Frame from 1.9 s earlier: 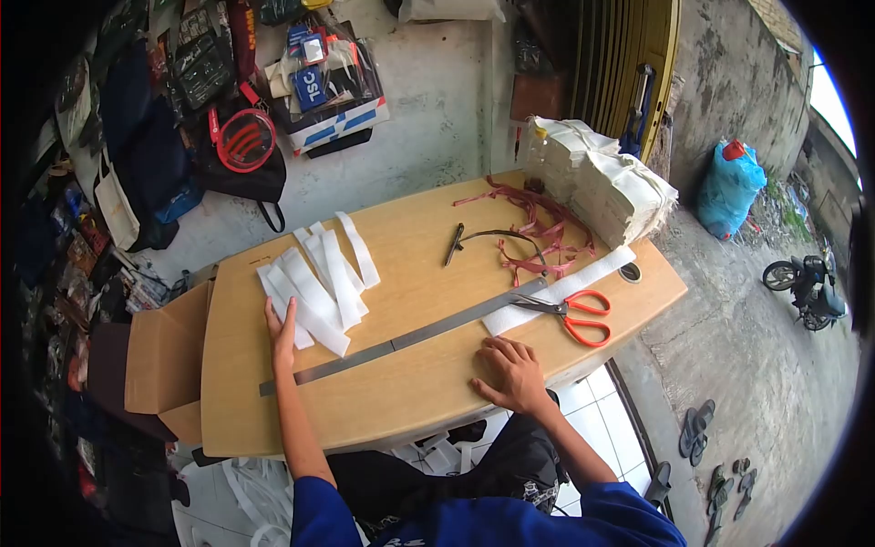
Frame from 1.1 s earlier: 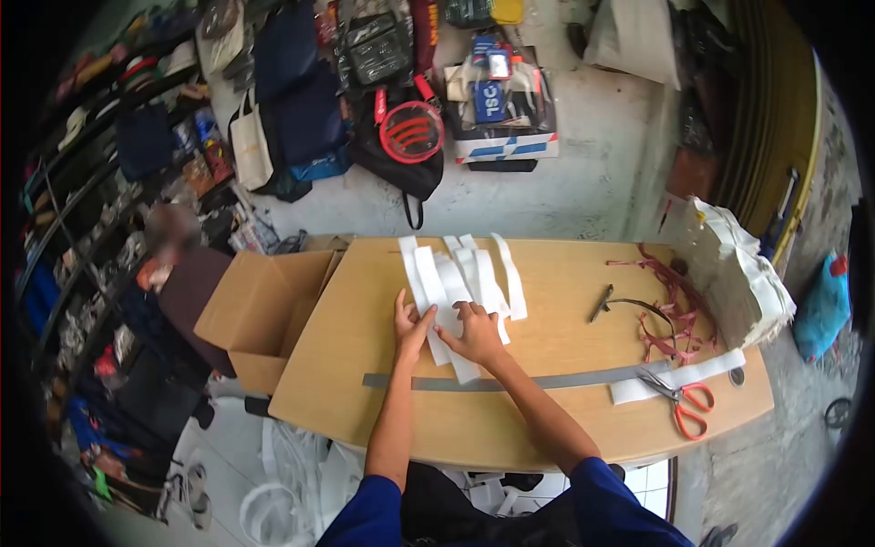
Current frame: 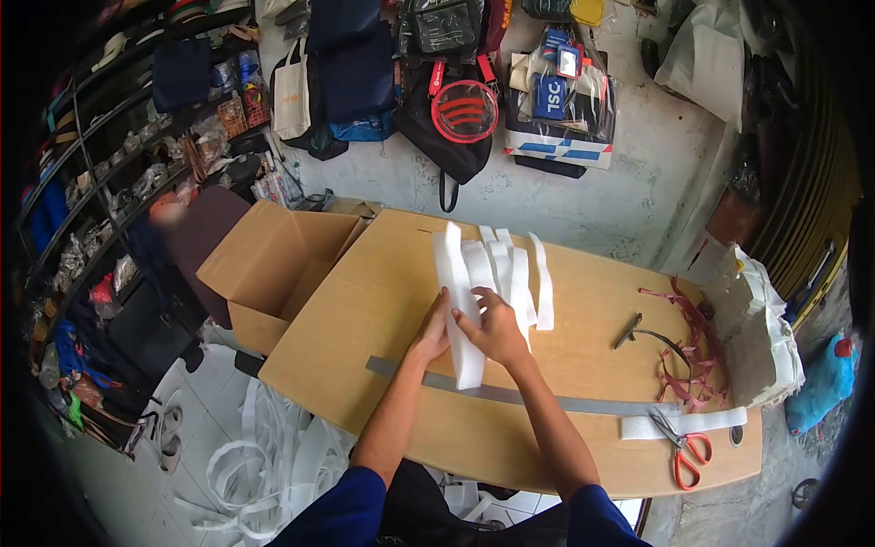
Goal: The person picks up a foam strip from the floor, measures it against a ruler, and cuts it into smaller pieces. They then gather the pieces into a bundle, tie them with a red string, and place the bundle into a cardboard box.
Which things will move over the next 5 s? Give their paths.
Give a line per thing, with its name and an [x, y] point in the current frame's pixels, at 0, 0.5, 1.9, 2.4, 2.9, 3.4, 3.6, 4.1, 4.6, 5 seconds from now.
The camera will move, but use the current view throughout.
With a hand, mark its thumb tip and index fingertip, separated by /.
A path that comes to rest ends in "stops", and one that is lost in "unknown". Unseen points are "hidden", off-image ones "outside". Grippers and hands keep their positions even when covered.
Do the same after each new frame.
bundle of white foam strips: [459, 304] [454, 306] [411, 306] [412, 302] [418, 300] [418, 302] [418, 302] [421, 304] [424, 303] [432, 303]
left hand: [441, 290]/[464, 292] [433, 285]/[466, 290] [387, 281]/[417, 284] [391, 278]/[420, 285] [395, 282]/[431, 285] [402, 275]/[427, 284] [404, 275]/[423, 287] [407, 275]/[426, 288] [407, 275]/[430, 288] [414, 277]/[448, 287]
right hand: [456, 315]/[473, 291] [450, 326]/[468, 299] [459, 325]/[462, 312] [458, 316]/[471, 299] [437, 340]/[442, 315] [432, 346]/[438, 321] [433, 345]/[438, 322] [501, 322]/[508, 295] [469, 303]/[483, 271] [441, 330]/[449, 296]

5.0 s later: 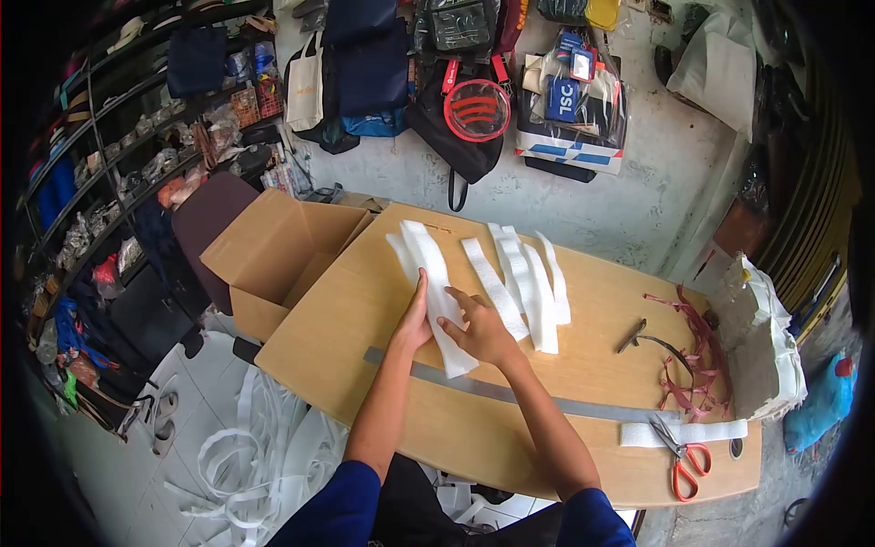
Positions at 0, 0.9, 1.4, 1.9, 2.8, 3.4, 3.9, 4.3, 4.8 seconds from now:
left hand: [418, 268]/[452, 281] [419, 266]/[443, 283] [417, 267]/[444, 281] [425, 271]/[444, 284] [430, 271]/[447, 284] stops
right hand: [442, 322]/[452, 289] [492, 325]/[507, 303] [459, 312]/[466, 283] [451, 329]/[454, 300] [507, 288]/[517, 262] [451, 318]/[456, 292] [512, 304]/[528, 285] [515, 307]/[530, 282] [459, 311]/[469, 281]

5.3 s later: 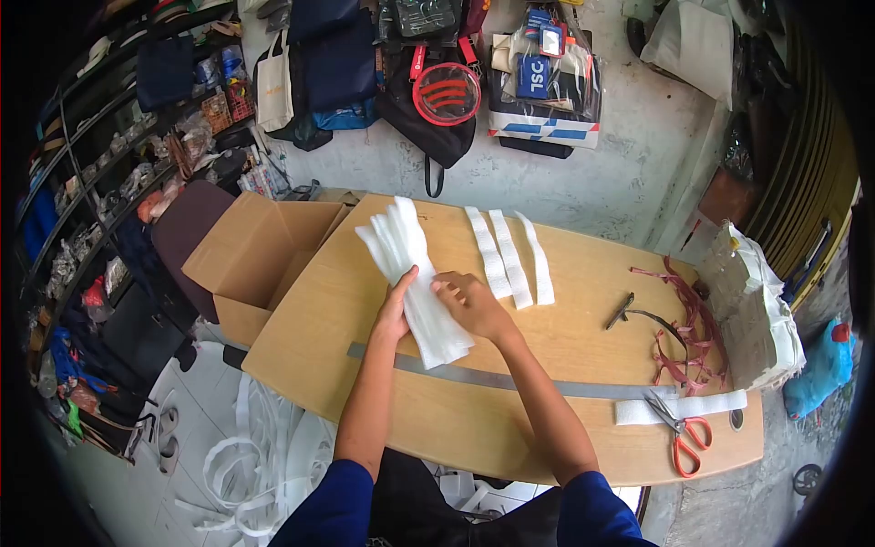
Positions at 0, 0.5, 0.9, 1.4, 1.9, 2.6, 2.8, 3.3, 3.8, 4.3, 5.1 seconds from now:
right hand: [433, 299]/[437, 277] [473, 303]/[496, 286] [456, 275]/[471, 253] [429, 301]/[435, 280] [499, 294]/[511, 280] [442, 300]/[442, 274] [436, 306]/[438, 279] [429, 309]/[429, 283] [536, 294]/[544, 279] [428, 297]/[432, 267] [436, 293]/[438, 284]

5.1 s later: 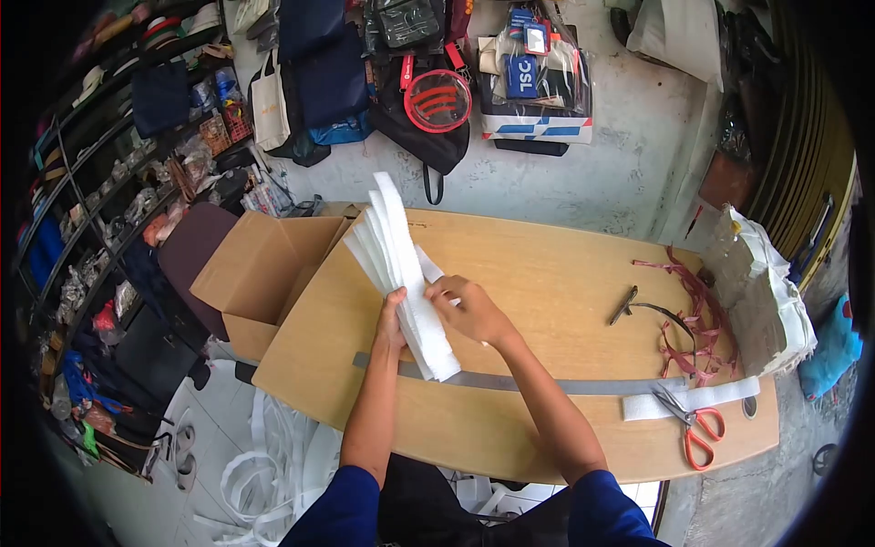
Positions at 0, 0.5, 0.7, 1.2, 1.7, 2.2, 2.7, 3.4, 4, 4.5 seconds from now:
bundle of white foam strips: [407, 287] [408, 288] [391, 289] [399, 286] [426, 286] [439, 292] [436, 286] [534, 325] [516, 403] [529, 427]
left hand: [402, 290]/[420, 282] [403, 285]/[419, 278] [381, 284]/[399, 273] [393, 280]/[408, 275] [431, 284]/[429, 273] [422, 280]/[438, 275] [444, 302]/[444, 278] [384, 325]/[391, 298] [492, 434]/[501, 367] [500, 457]/[515, 391]
right hand: [432, 299]/[434, 290] [476, 289]/[494, 279] [452, 296]/[464, 273] [457, 296]/[470, 276] [436, 303]/[452, 285] [433, 333]/[462, 287] [455, 316]/[472, 299] [542, 384]/[541, 336] [531, 431]/[541, 375] [533, 458]/[550, 404]

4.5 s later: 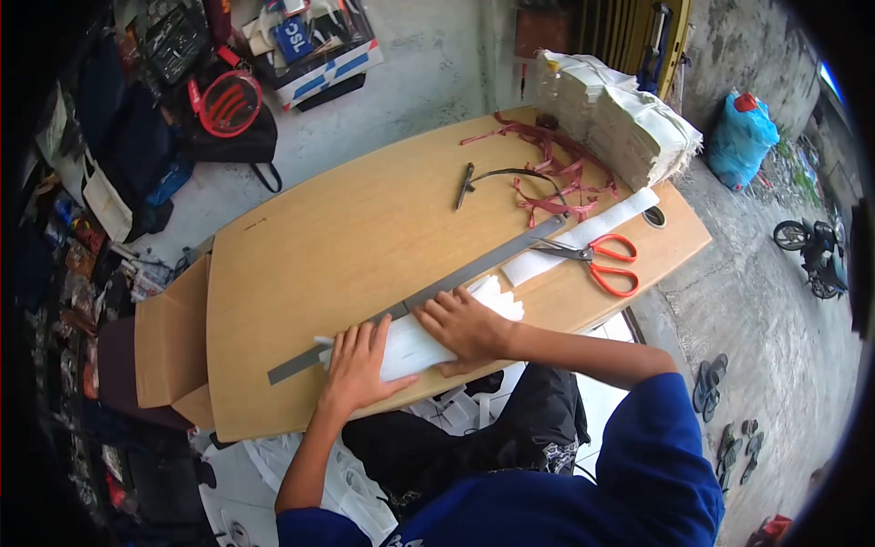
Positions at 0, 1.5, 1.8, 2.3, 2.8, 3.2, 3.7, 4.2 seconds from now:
bundle of white foam strips: [417, 339] [424, 329] [404, 324] [352, 308] [403, 335] [414, 347] stops
red string: hidden [544, 187] [537, 196] [447, 287] [419, 341] [415, 356] [416, 351] [406, 359]
left hand: [412, 378]/[384, 315] [414, 378]/[394, 319] [402, 369]/[361, 313] [351, 363]/[365, 334] [401, 359]/[408, 348] [420, 364]/[404, 350] [416, 366]/[402, 361] [419, 369]/[405, 361]
right hand: [442, 364]/[423, 309] [549, 206]/[546, 196] [536, 218]/[532, 207] [471, 293]/[465, 286] [442, 340]/[433, 331] [443, 352]/[447, 344] [433, 358]/[435, 342] [429, 362]/[424, 350]

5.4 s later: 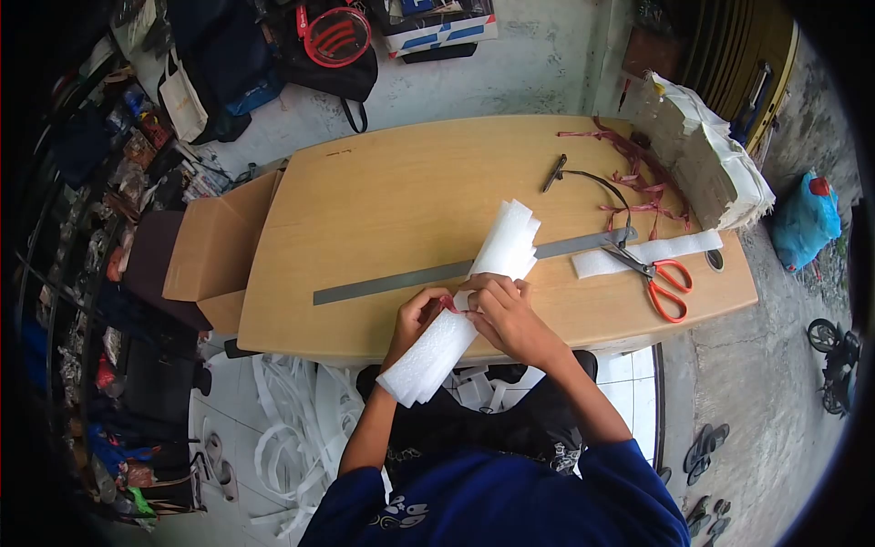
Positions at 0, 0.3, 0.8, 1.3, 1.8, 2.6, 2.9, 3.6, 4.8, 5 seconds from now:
bundle of white foam strips: [465, 304] [465, 308] [470, 323] [471, 329] [468, 326] [449, 312] [452, 316] [449, 318] [455, 321] [454, 323]
red string: [451, 304] [453, 305] [465, 320] [471, 325] [482, 331] [456, 306] [459, 308] [450, 316] [462, 311] [461, 316]
left hand: [451, 306]/[455, 301] [452, 307]/[455, 300] [458, 315]/[461, 308] [466, 324]/[468, 318] [474, 328]/[477, 322] [455, 307]/[448, 294] [456, 309]/[452, 302] [447, 322]/[450, 316] [452, 317]/[454, 309] [448, 319]/[450, 315]
right hand: [474, 320]/[475, 305] [474, 325]/[470, 313] [483, 337]/[475, 328] [478, 343]/[481, 326] [483, 338]/[486, 324] [470, 318]/[472, 307] [468, 317]/[468, 309] [458, 324]/[462, 318] [469, 316]/[474, 312] [466, 319]/[471, 315]

